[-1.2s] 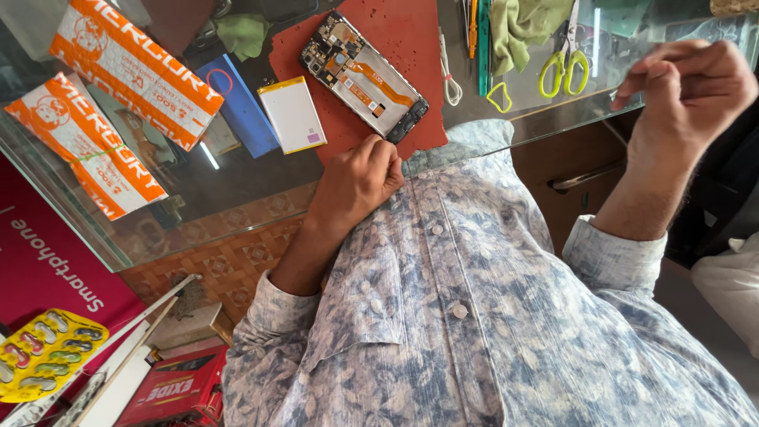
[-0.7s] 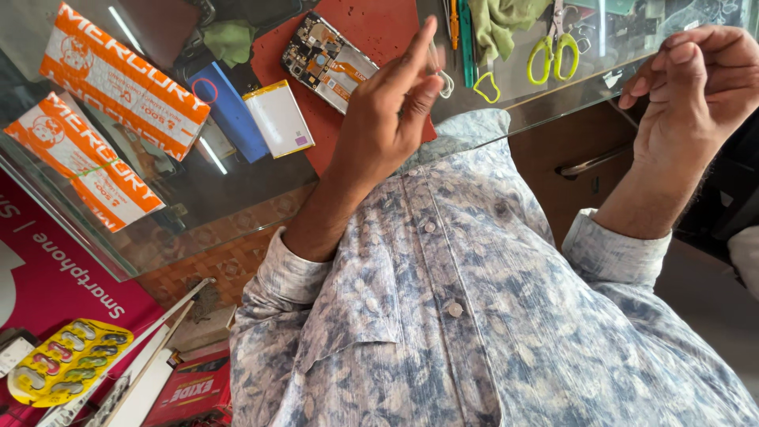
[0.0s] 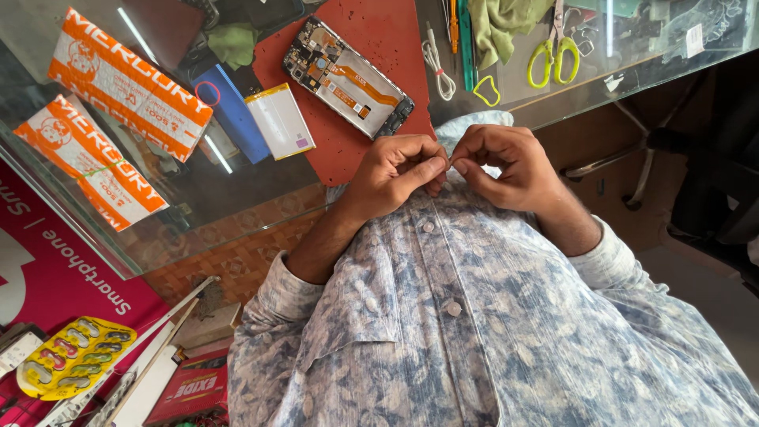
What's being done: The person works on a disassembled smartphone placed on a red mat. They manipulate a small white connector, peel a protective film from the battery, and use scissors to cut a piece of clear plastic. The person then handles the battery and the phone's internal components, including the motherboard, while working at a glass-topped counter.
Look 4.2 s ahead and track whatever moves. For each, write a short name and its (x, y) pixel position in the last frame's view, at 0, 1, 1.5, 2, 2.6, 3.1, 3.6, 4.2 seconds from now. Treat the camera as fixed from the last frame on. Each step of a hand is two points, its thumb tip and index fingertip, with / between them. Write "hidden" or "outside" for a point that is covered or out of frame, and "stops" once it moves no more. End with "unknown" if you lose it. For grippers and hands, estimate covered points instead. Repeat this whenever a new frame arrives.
small translucent plastic strip: hidden hidden hidden hidden hidden (369, 35) (377, 74) (407, 120)
left hand: (440, 159)/(445, 170) (330, 132)/(341, 138) (280, 34)/(261, 17) unknown
right hand: (462, 164)/(465, 162) (461, 122)/(465, 118) (454, 3)/outside outside (458, 0)/outside (392, 43)/(388, 17) (400, 78)/(395, 77) (409, 125)/(405, 106)

